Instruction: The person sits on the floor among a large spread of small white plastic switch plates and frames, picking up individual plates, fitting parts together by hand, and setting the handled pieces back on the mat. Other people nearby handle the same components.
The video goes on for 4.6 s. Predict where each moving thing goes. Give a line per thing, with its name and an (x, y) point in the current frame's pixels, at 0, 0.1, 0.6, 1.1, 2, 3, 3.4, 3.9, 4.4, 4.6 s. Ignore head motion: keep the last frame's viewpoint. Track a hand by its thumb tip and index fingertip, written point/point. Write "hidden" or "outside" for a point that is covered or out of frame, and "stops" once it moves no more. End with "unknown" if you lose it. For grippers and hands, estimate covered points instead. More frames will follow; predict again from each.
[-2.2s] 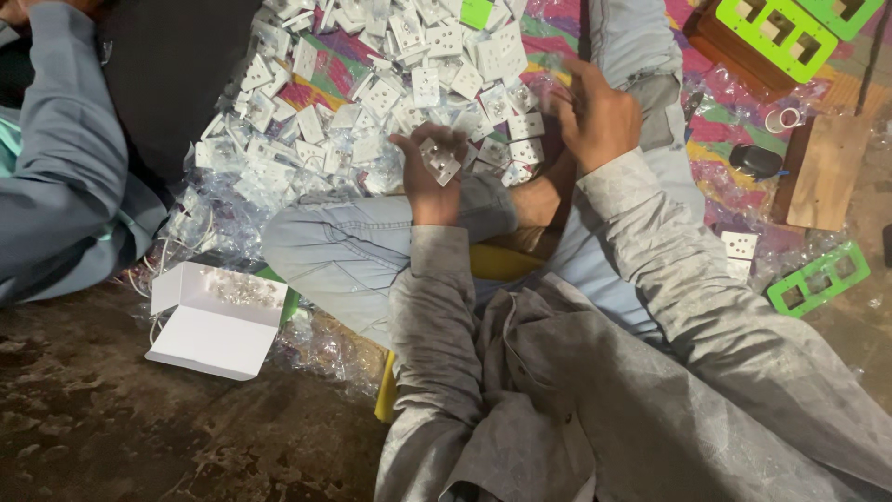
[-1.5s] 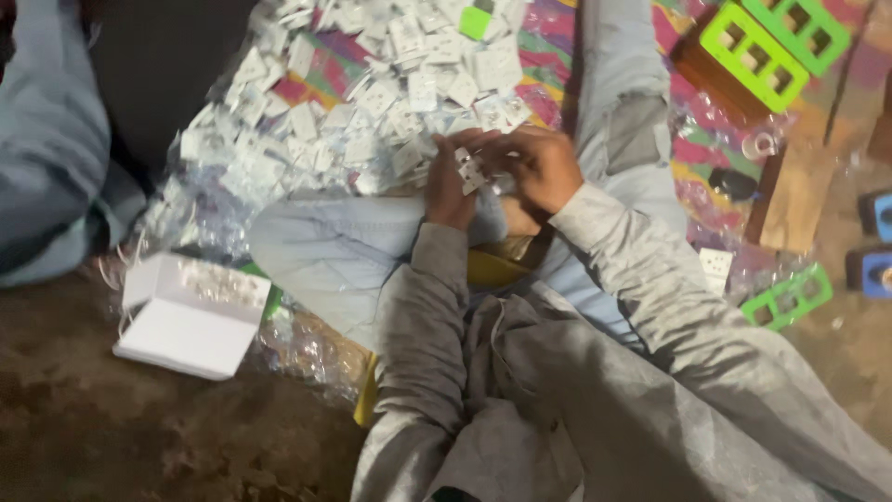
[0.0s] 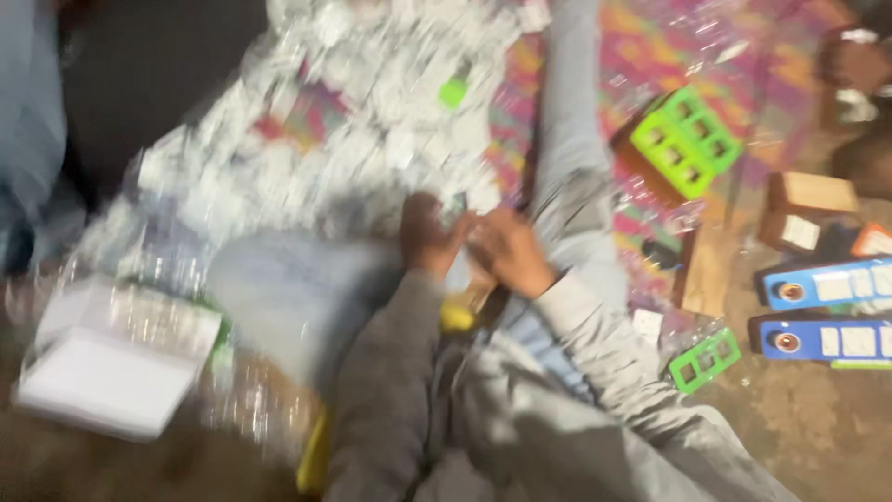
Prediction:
white socket plate: hidden hidden hidden hidden hidden (441, 216) (450, 188) (416, 207) (416, 207) (424, 210)
small yellow-handled screwdriver: hidden hidden hidden hidden (576, 59) hidden hidden (506, 219) (453, 227) (448, 227)
left hand: (474, 216)/(440, 212) (460, 208)/(438, 211) (403, 184)/(424, 201) (398, 184)/(422, 190) (392, 181)/(414, 190) (388, 194)/(405, 203) (419, 194)/(419, 194) (398, 188)/(411, 189) (390, 186)/(406, 206) (400, 194)/(412, 211)
right hand: (480, 239)/(482, 231) (463, 240)/(458, 240) (496, 212)/(494, 195) (484, 220)/(477, 198) outside (455, 233)/(451, 203) (454, 201)/(460, 175) (490, 199)/(480, 187) (450, 234)/(445, 218) (453, 238)/(447, 228)

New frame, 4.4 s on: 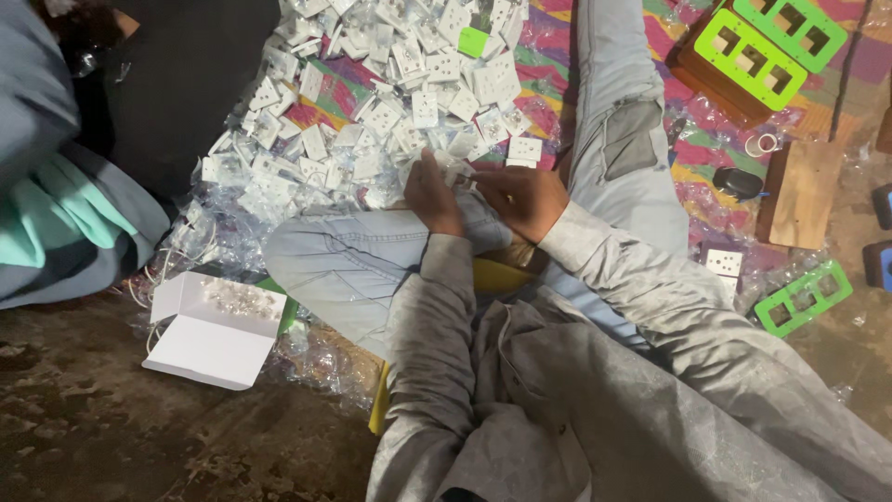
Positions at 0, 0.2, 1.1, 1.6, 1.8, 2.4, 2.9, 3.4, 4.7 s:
white socket plate: (452, 167) (458, 170) (466, 175) (469, 183) (461, 180) (466, 155) (476, 167) (462, 178) (438, 197)
small yellow-handled screwdriver: (484, 183) (481, 184) hidden hidden hidden (507, 164) hidden hidden hidden
left hand: (423, 151)/(442, 168) (431, 157)/(447, 172) (445, 162)/(461, 164) (467, 167)/(480, 172) (464, 167)/(477, 168) (445, 153)/(460, 171) (458, 165)/(464, 164) (438, 153)/(464, 162) (393, 164)/(420, 184)
right hand: (482, 190)/(475, 175) (487, 194)/(480, 185) (473, 181)/(488, 173) (480, 198)/(486, 182) (504, 183)/(491, 180) (485, 169)/(488, 155) (501, 156)/(499, 167) (480, 163)/(474, 155) (488, 225)/(489, 220)

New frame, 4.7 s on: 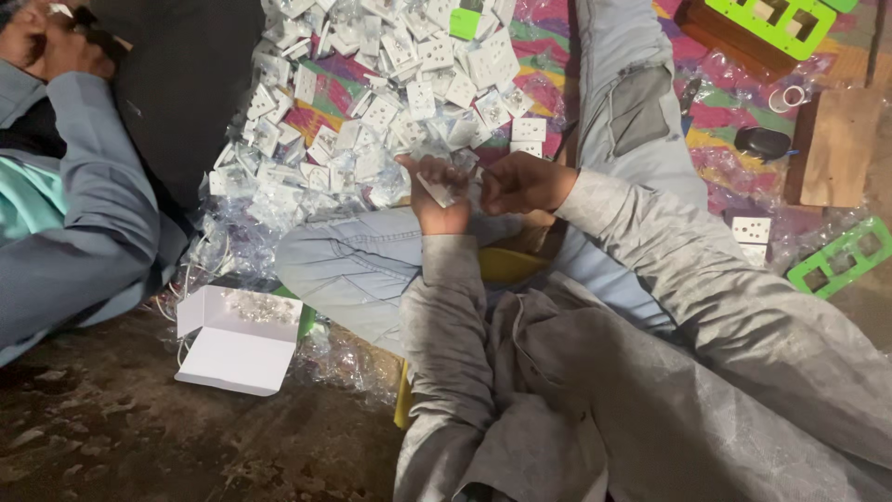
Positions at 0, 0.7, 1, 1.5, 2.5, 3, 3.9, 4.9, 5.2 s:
white socket plate: (443, 188) (444, 200) (403, 192) (447, 173) (479, 150) (475, 157) (469, 169) (432, 164) (457, 160)
small yellow-handled screwdriver: hidden hidden hidden hidden hidden (369, 251) hidden hidden (576, 112)
left hand: (395, 159)/(423, 177) (396, 163)/(414, 176) (356, 169)/(381, 180) (409, 155)/(426, 144) (435, 122)/(470, 107) (421, 134)/(449, 109) (456, 151)/(483, 135) (416, 151)/(429, 142) (418, 139)/(449, 133)
right hand: (494, 213)/(495, 208) (525, 246)/(526, 236) (524, 214)/(522, 213) (493, 176)/(488, 157) (585, 72)/(590, 77) (333, 259)/(320, 237) (501, 163)/(481, 139) (509, 167)/(509, 145) (541, 119)/(562, 71)

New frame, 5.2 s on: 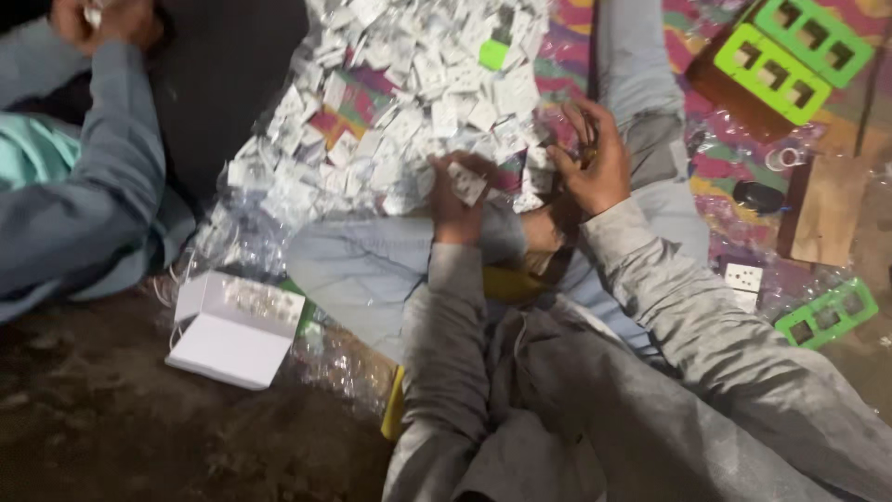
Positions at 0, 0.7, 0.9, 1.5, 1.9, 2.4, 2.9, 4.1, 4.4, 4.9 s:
white socket plate: (466, 183) outside hidden hidden hidden hidden hidden hidden hidden hidden
white socket plate: hidden hidden hidden (445, 196) (456, 180) (475, 162) (483, 164) (493, 180) (489, 180) (498, 188)
small yellow-handled screwdriver: (587, 151) (597, 48) (600, 19) hidden hidden hidden (545, 198) (519, 197) hidden hidden
left hand: (431, 159)/(461, 156) (420, 164)/(449, 163) (415, 170)/(442, 166) (379, 190)/(403, 185) (390, 185)/(410, 183) (474, 160)/(478, 152) (497, 170)/(485, 148) (511, 181)/(485, 175) (517, 180)/(480, 171) (517, 186)/(494, 185)
right hand: (552, 153)/(577, 111) (573, 46)/(556, 28) (561, 27)/(555, 23) (442, 212)/(456, 180) (458, 189)/(471, 165) (489, 174)/(487, 182) (532, 184)/(519, 158) (520, 199)/(512, 186) (515, 194)/(524, 183) (516, 193)/(533, 193)

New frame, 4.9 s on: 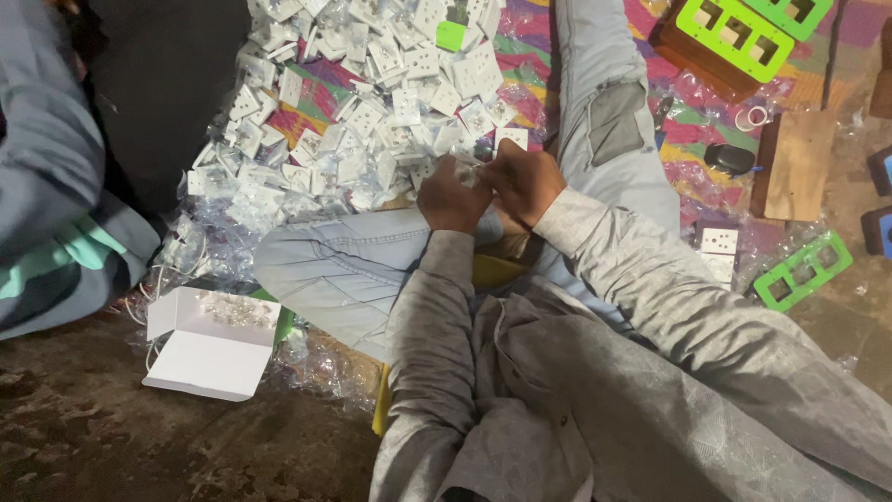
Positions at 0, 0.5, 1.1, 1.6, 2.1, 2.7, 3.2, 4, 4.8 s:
white socket plate: (467, 170) (475, 168) (468, 165) (470, 151) (477, 156) (477, 157) (488, 174) (476, 173) (462, 160)
small yellow-handled screwdriver: hidden hidden hidden hidden hidden (485, 157) (499, 158) (524, 162) (516, 154)
left hand: (486, 167)/(464, 167) (498, 183)/(483, 162) (491, 163)/(450, 143) (497, 148)/(472, 143) (504, 163)/(495, 136) (463, 134)/(482, 156) (468, 137)/(485, 152) (442, 150)/(473, 157) (464, 145)/(468, 157)
right hand: (484, 174)/(501, 172) (504, 147)/(514, 146) (499, 176)/(494, 159) (494, 159)/(487, 145) (503, 155)/(499, 140) (491, 167)/(479, 156) (489, 167)/(481, 158) (490, 175)/(495, 168) (494, 166)/(493, 161)

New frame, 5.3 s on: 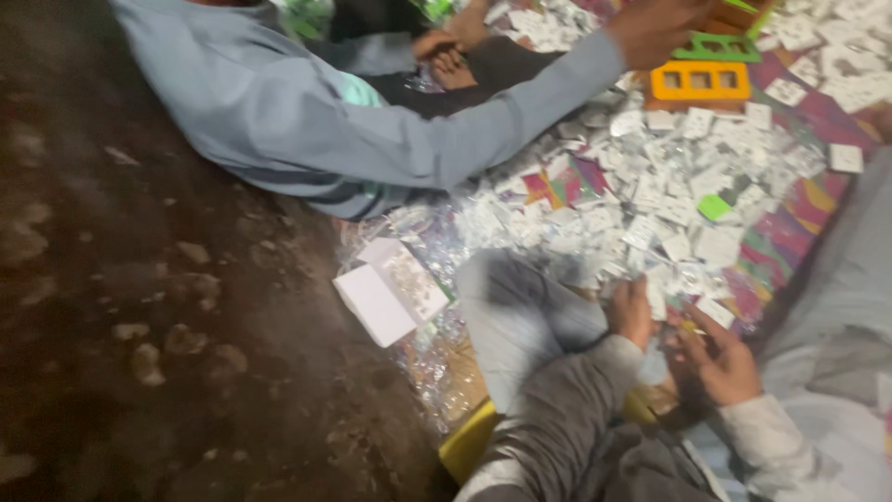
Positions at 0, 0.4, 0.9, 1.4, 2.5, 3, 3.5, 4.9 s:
white socket plate: (655, 297) (660, 305) (665, 328) (665, 316) (668, 315) (664, 313) (647, 312) hidden
small yellow-handled screwdriver: (690, 328) (682, 332) (685, 344) (682, 348) (682, 349) (675, 341) (683, 358) (710, 337)
left hand: (644, 272)/(648, 287) (644, 277)/(646, 287) (652, 285)/(650, 291) (658, 291)/(655, 295) (661, 287)/(662, 295) (660, 288)/(659, 288) (650, 287)/(653, 290) (665, 310)/(666, 291)
right hand: (684, 332)/(683, 308) (678, 332)/(674, 310) (680, 349)/(681, 330) (676, 356)/(678, 339) (676, 355)/(677, 341) (672, 356)/(675, 339) (677, 360)/(679, 349) (692, 325)/(697, 326)

